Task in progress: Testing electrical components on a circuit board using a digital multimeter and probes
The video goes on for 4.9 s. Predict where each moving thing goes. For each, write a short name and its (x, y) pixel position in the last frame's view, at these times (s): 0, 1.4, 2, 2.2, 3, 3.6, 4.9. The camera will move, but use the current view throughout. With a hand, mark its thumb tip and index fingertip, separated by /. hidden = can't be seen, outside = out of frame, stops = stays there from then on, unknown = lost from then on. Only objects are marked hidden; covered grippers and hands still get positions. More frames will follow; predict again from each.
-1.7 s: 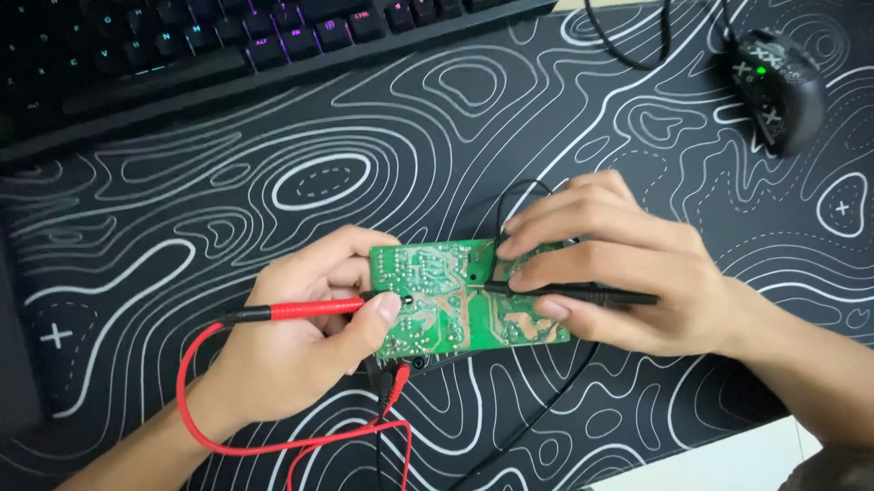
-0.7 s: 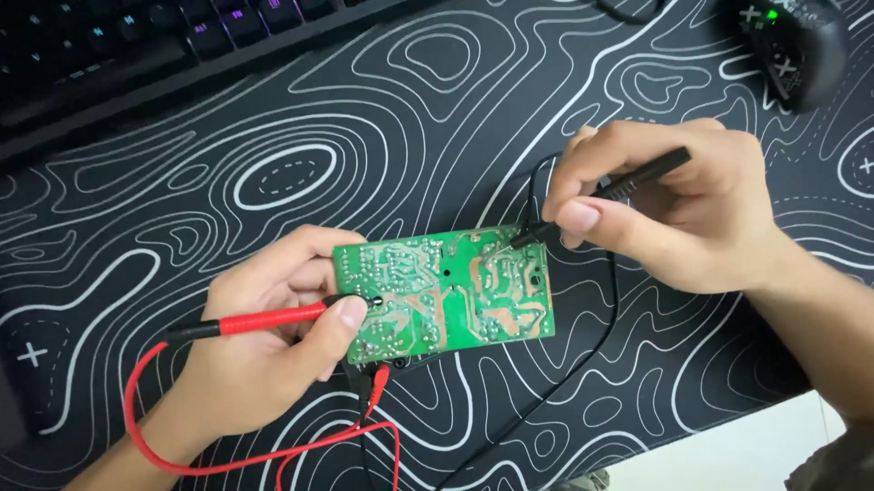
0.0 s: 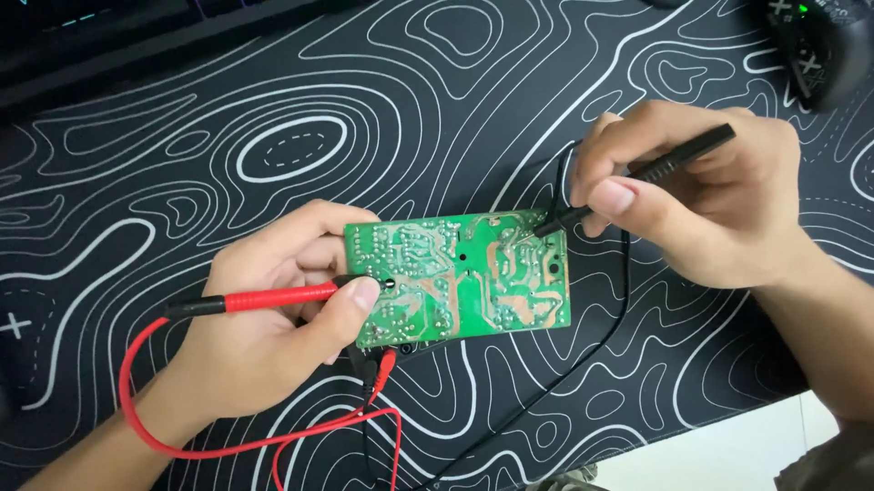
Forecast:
green circuit board: (459, 277) (495, 212) (494, 215) (493, 212) (493, 225) (498, 229) (489, 240)
red multimeter probe: (273, 297) (303, 249) (312, 228) (313, 219) (312, 243) (315, 254) (311, 262)
black multimeter probe: (628, 183) (673, 157) (670, 168) (670, 170) (690, 156) (685, 84) (724, 175)
left hand: (371, 291)/(385, 241) (401, 231)/(415, 203) (410, 231)/(412, 200) (417, 225)/(422, 197) (412, 239)/(419, 207) (419, 250)/(425, 210) (410, 263)/(420, 219)
right hand: (597, 178)/(587, 187) (641, 168)/(615, 156) (645, 166)/(622, 156) (644, 173)/(623, 159) (656, 176)/(638, 148) (656, 93)/(618, 99) (669, 198)/(648, 159)

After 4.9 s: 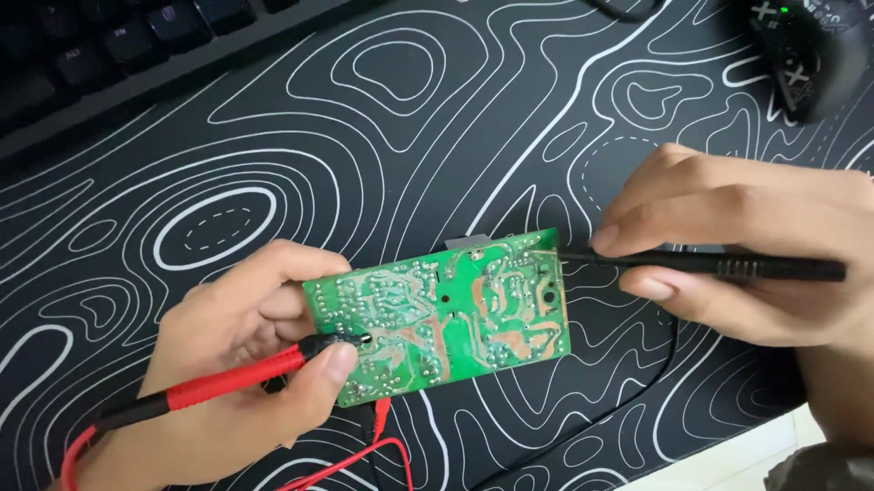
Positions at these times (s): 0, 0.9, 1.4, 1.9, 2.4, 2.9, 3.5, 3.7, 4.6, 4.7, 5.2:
black multimeter probe: (694, 262) (663, 227) (671, 259) (663, 260) (641, 220) (628, 233) (670, 180) (662, 199) (603, 157) (604, 158) (653, 195)
left hand: (351, 358)/(362, 299) (350, 356)/(361, 298) (352, 352)/(359, 295) (352, 353)/(360, 297) (353, 348)/(354, 290) (351, 348)/(349, 286) (354, 345)/(359, 290) (354, 347)/(358, 288) (354, 342)/(355, 285) stops
right hand: (633, 282)/(608, 237) (624, 246)/(608, 209) (624, 267)/(620, 226) (623, 268)/(618, 230) (618, 203)/(610, 210) (611, 213)/(603, 222) (644, 172)/(618, 169) (631, 191)/(599, 187) (570, 155)/(554, 189) (572, 155)/(556, 191) (599, 179)/(572, 192)

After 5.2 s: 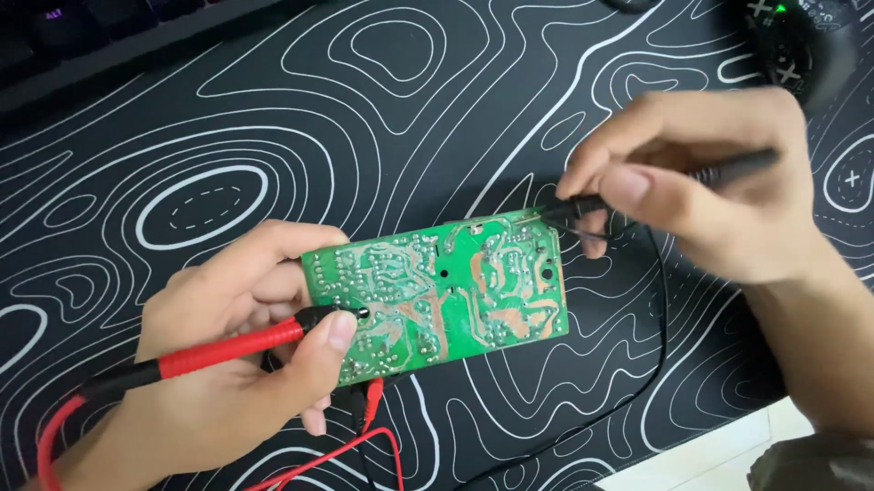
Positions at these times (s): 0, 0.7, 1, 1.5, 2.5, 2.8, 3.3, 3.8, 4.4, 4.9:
red multimeter probe: (227, 349) (231, 363) stops
black multimeter probe: (653, 187) (561, 114) (593, 143) (594, 150) (589, 141) (575, 135) (617, 162) (621, 180) (624, 181) (636, 184)
left hand: (350, 322)/(357, 268) (355, 335)/(363, 275) (357, 338)/(368, 274) (358, 338)/(363, 280) stops
right hand: (601, 169)/(573, 183) (485, 154)/(482, 159) (519, 164)/(494, 173) (507, 169)/(494, 175) (511, 154)/(492, 175) (504, 145)/(490, 162) (538, 184)/(513, 170) (535, 192)/(517, 183) (538, 187)/(522, 187) (550, 188)/(539, 195)

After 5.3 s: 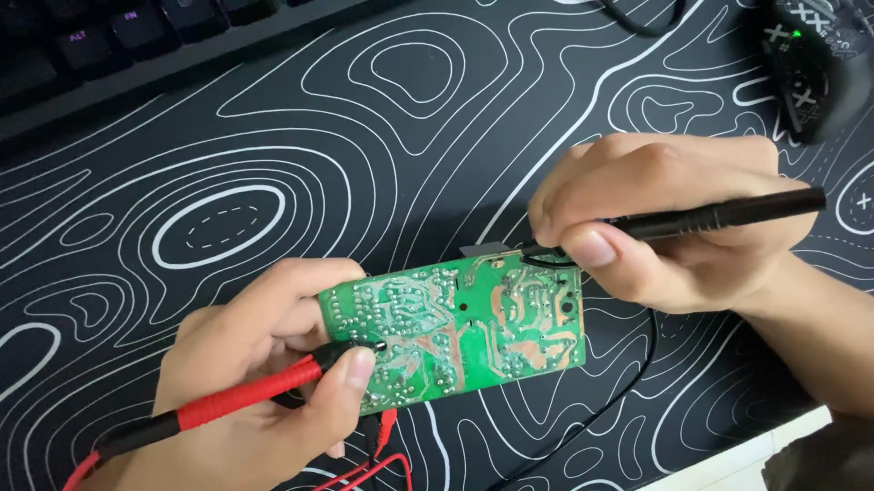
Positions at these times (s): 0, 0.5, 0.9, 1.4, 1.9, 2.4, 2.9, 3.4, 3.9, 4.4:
black multimeter probe: (666, 224) (662, 234) (651, 239) (653, 239) (667, 247) (662, 252) (669, 254) (666, 252) (675, 253) (663, 255)
right hand: (580, 225)/(565, 228) (569, 238)/(556, 228) (558, 254)/(542, 228) (562, 248)/(548, 231) (586, 269)/(563, 231) (569, 261)/(550, 238) (572, 271)/(555, 239) (572, 265)/(555, 235) (583, 266)/(570, 238) (573, 266)/(558, 240)

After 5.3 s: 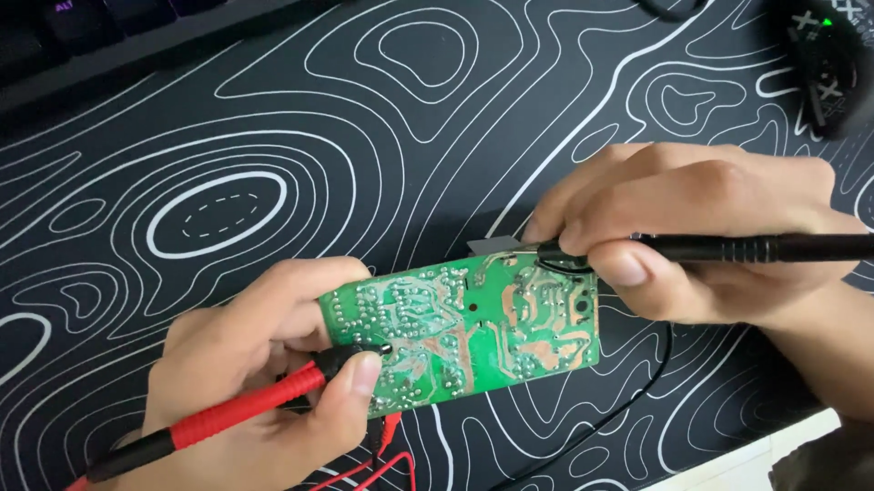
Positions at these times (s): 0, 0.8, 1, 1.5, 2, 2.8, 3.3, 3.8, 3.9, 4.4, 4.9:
red multimeter probe: (244, 408) (250, 404) (251, 403) (252, 406) (245, 404) (248, 418) (270, 423) (301, 411) (301, 413) (294, 414) (289, 412)
black multimeter probe: (702, 248) (710, 249) (711, 254) (699, 259) (692, 258) (745, 245) (723, 287) (715, 288) (716, 289) (715, 286) (701, 288)
left hand: (377, 361)/(380, 299) (380, 360)/(379, 301) (381, 363)/(383, 300) (382, 365)/(380, 301) (377, 352)/(376, 289) (383, 361)/(379, 299) (388, 362)/(377, 295) (385, 372)/(373, 307) (385, 377)/(373, 309) (382, 376)/(374, 304) (378, 370)/(370, 301)
right hand: (607, 259)/(590, 229) (613, 252)/(593, 239) (611, 259)/(594, 232) (598, 265)/(581, 231) (591, 264)/(571, 241) (640, 259)/(633, 206) (614, 298)/(604, 270) (605, 294)/(601, 259) (606, 296)/(598, 263) (606, 302)/(604, 202) (599, 311)/(581, 238)

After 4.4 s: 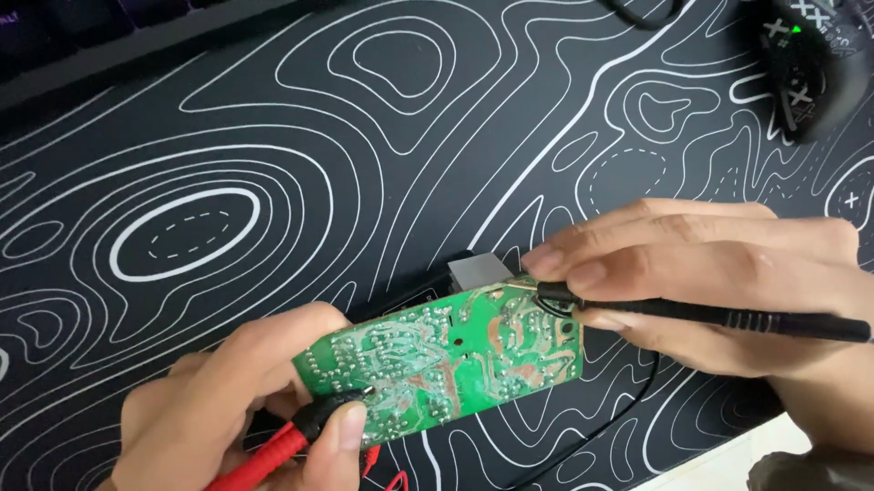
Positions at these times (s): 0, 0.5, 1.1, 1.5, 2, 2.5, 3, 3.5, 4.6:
red multimeter probe: (269, 457) (263, 458) (251, 460) (240, 462) (225, 470) (219, 477) (215, 447) (208, 437) (203, 427)
black multimeter probe: (699, 312) (684, 311) (694, 307) (710, 300) (734, 291) (746, 287) (681, 334) (644, 290) (622, 276)
left hand: (363, 407)/(353, 330) (358, 403)/(348, 329) (359, 388)/(347, 327) (361, 395)/(343, 328) (358, 389)/(337, 316) (353, 400)/(339, 326) (354, 392)/(360, 317) (340, 394)/(356, 323) (317, 382)/(346, 335)
right hand: (590, 324)/(587, 225) (583, 332)/(564, 260) (588, 315)/(564, 291) (603, 311)/(594, 271) (613, 308)/(608, 267) (626, 301)/(618, 266) (609, 336)/(579, 301) (596, 303)/(567, 271) (595, 289)/(559, 262)

